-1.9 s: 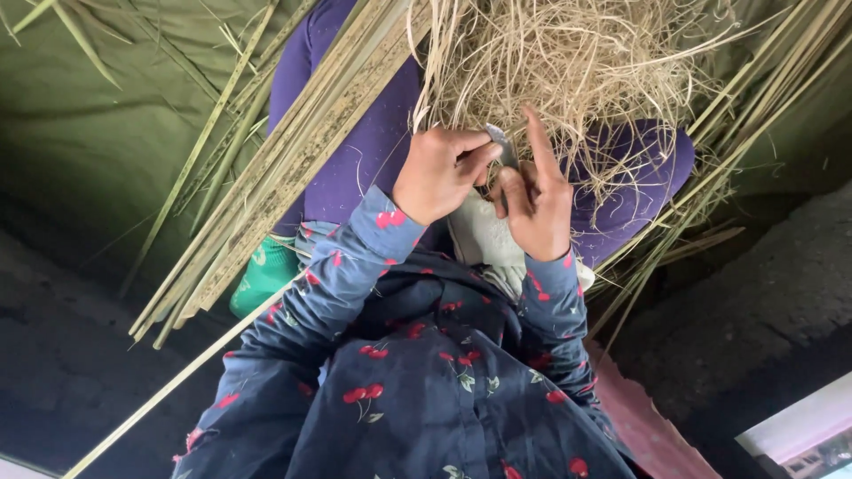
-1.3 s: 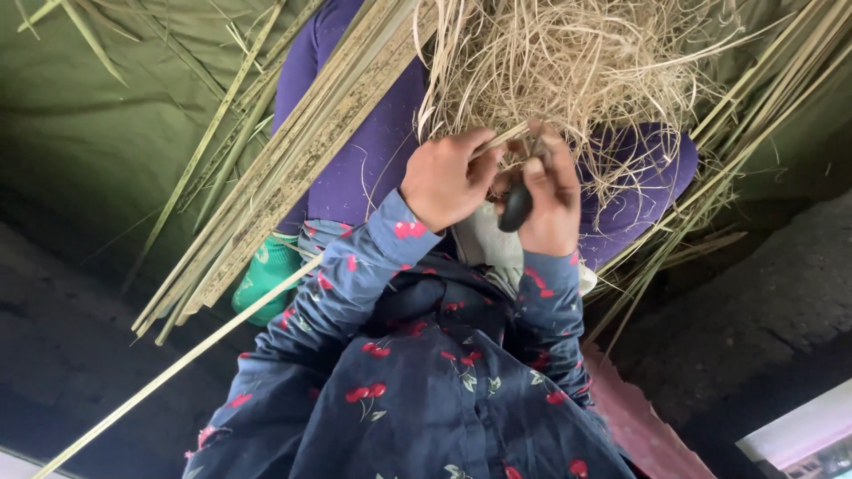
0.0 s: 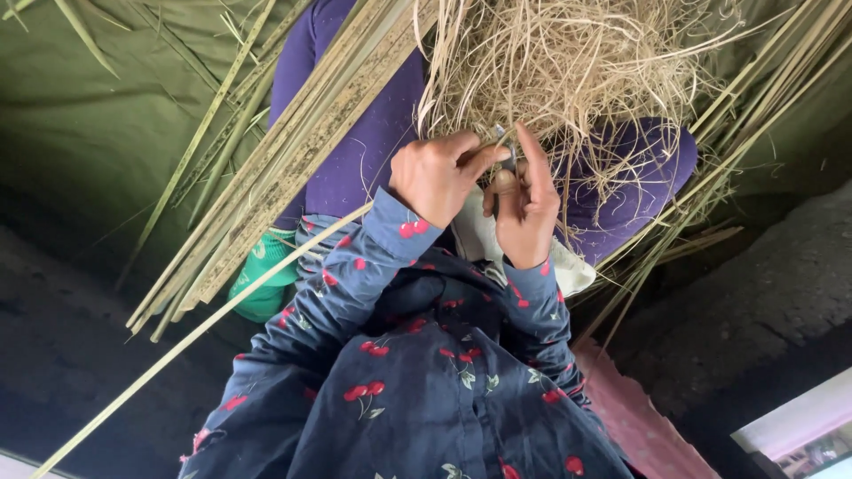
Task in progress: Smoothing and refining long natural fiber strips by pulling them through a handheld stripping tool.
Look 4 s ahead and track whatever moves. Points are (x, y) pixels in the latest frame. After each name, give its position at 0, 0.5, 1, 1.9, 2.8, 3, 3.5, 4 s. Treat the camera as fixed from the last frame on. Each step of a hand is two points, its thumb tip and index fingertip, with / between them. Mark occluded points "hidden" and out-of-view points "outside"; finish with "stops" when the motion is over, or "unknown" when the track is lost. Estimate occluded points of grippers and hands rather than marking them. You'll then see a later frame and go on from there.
curved knife with dark handle: (509, 158) (560, 173) (552, 151) (723, 235) (520, 181) (507, 190) (481, 181) (548, 174)
long pale fiber strip: (300, 253) (301, 263) (273, 315) (309, 276) (365, 243) (366, 242) (357, 250) (356, 243)
left hand: (498, 151)/(472, 160) (481, 150)/(493, 127) (463, 216)/(481, 166) (447, 172)/(449, 155) (456, 182)/(461, 177) (458, 186)/(445, 187) (459, 175)/(448, 186) (434, 204)/(422, 207)
right hand: (504, 169)/(521, 123) (566, 142)/(557, 116) (571, 114)/(546, 138) (770, 234)/(734, 185) (546, 135)/(529, 120) (516, 150)/(500, 138) (485, 176)/(479, 155) (559, 139)/(556, 120)

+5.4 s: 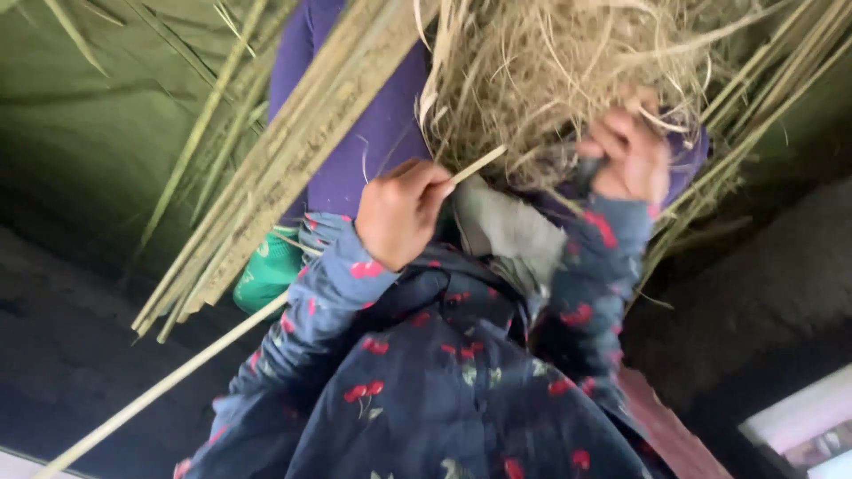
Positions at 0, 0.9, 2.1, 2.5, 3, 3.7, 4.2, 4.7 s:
curved knife with dark handle: (594, 160) (493, 160) (504, 155) (494, 144) (508, 142) (506, 183) (516, 183) (522, 180)
long pale fiber strip: (277, 303) (293, 300) (293, 275) (307, 292) (306, 287) (281, 268) (277, 256) (290, 269)
left hand: (455, 177)/(449, 183) (488, 152)/(495, 122) (478, 144)/(491, 120) (488, 148)/(496, 108) (509, 147)/(508, 143) (504, 146)/(514, 121) (470, 139)/(494, 93) (448, 164)/(457, 171)
right hand: (622, 129)/(636, 92) (499, 160)/(516, 120) (510, 156)/(525, 112) (497, 153)/(521, 106) (507, 156)/(526, 116) (534, 137)/(522, 114) (548, 130)/(535, 101) (571, 128)/(546, 131)

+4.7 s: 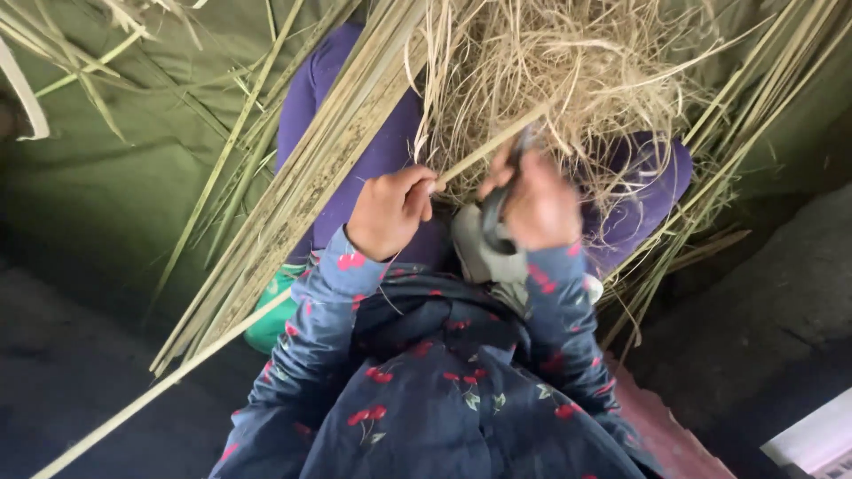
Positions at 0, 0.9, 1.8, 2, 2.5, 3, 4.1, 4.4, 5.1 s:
curved knife with dark handle: (501, 193) (514, 172) (477, 164) (480, 159) (490, 158) (478, 155) (476, 159) (482, 157) (542, 184)
long pale fiber strip: (286, 295) (330, 285) (305, 293) (303, 294) (308, 302) (290, 334) (291, 333) (284, 297) (324, 323)
left hand: (429, 184)/(439, 190) (417, 216)/(429, 229) (466, 172)/(466, 169) (456, 172)/(462, 164) (493, 163)/(488, 164) (481, 161)/(473, 175) (476, 161)/(476, 159) (482, 160)/(473, 168) (490, 204)/(502, 163)
right hand: (541, 140)/(518, 144) (517, 164)/(507, 146) (487, 172)/(506, 117) (490, 164)/(517, 112) (496, 165)/(495, 126) (481, 165)/(486, 123) (482, 169)/(487, 133) (490, 164)/(483, 139) (573, 135)/(564, 143)

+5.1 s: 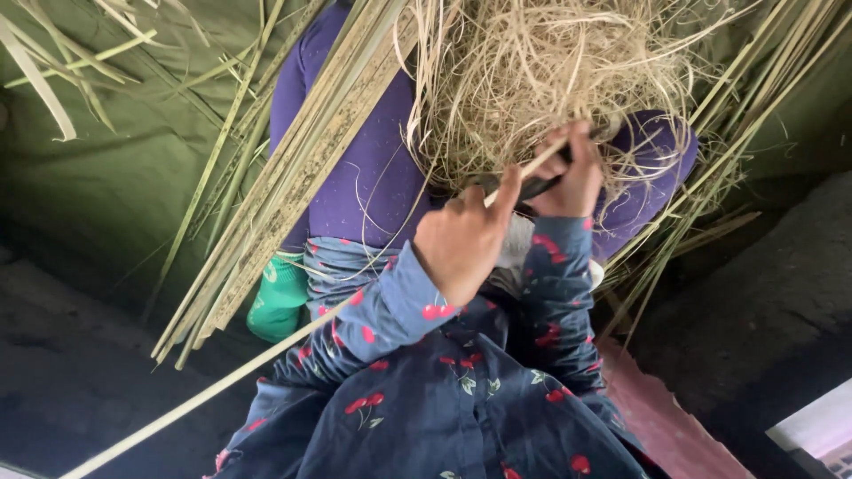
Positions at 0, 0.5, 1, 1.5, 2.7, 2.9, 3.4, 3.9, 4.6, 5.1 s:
curved knife with dark handle: (549, 176) (593, 149) (631, 189) (626, 165) (618, 156) (636, 145) (540, 170) (511, 192) (561, 130) (713, 226)
long pale fiber strip: (326, 318) (353, 333) (446, 235) (417, 235) (451, 210) (463, 198) (501, 164) (500, 159) (558, 90) (734, 137)
left hand: (494, 197)/(507, 154) (517, 234)/(518, 217) (553, 180)/(573, 167) (455, 205)/(475, 190) (509, 171)/(519, 134) (488, 184)/(485, 187) (489, 179)/(481, 185) (472, 185)/(473, 183) (476, 223)/(483, 244) (387, 75)/(371, 60)
right hand: (581, 125)/(572, 133) (595, 128)/(600, 113) (604, 167)/(607, 139) (627, 123)/(620, 121) (600, 133)/(588, 135) (603, 119)/(594, 116) (522, 142)/(501, 160) (498, 153)/(478, 163) (559, 96)/(542, 98) (697, 192)/(694, 173)

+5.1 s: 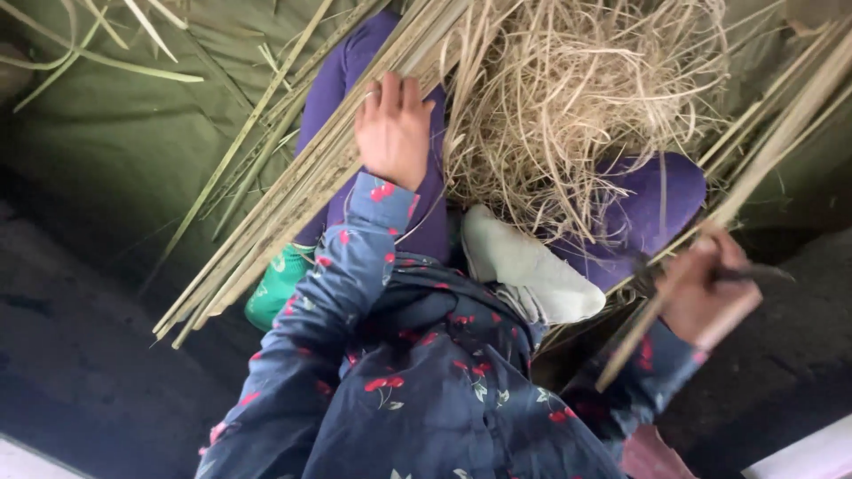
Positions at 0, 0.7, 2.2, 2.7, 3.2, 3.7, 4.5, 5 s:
curved knife with dark handle: (716, 274) (689, 282) (538, 187) (518, 223) (504, 205) (513, 193) (496, 197) (530, 174)
long speckled fiber strip: (349, 141) (340, 189) (552, 136) (544, 129) (533, 121) (522, 128) (530, 131) (528, 136)
left hand: (421, 105)/(409, 90) (390, 142)/(387, 104) (474, 215)/(474, 233) (500, 176)/(499, 190) (499, 172)/(489, 176) (479, 187)/(470, 200) (476, 200)/(466, 222) (462, 240)/(453, 258)
right hand: (702, 241)/(700, 223) (668, 268)/(683, 272) (567, 133)/(544, 121) (534, 174)/(517, 182) (508, 179)/(489, 166) (508, 169)/(496, 152) (498, 188)/(485, 164) (537, 151)/(535, 138)

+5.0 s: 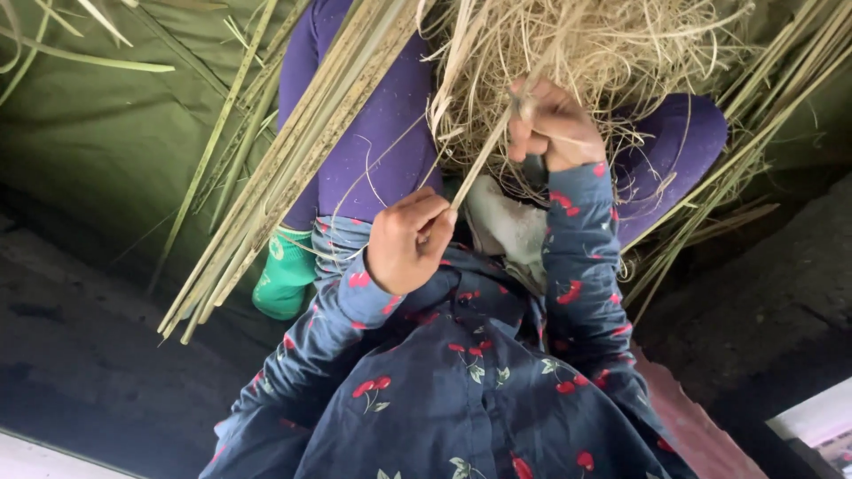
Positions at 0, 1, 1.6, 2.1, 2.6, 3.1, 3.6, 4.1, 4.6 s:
curved knife with dark handle: (530, 140) (554, 183) (511, 206) (535, 203) (542, 185) (506, 206) (558, 175) (481, 185) (548, 155)
long speckled fiber strip: (522, 98) (556, 129) (557, 116) (559, 122) (551, 118) (538, 110) (535, 116) (535, 94) (539, 111)
left hand: (451, 223)/(443, 242) (472, 208)/(467, 228) (480, 200)/(476, 222) (479, 205)/(471, 231) (476, 211)/(468, 236) (466, 204)/(457, 224) (462, 217)/(458, 237) (471, 185)/(462, 201) (473, 210)/(467, 219)
right hand: (537, 113)/(533, 99) (552, 150)/(537, 123) (513, 193)/(497, 159) (534, 181)/(514, 144) (534, 158)/(524, 122) (502, 171)/(494, 163) (550, 137)/(539, 110) (484, 174)/(469, 157) (544, 118)/(531, 96)

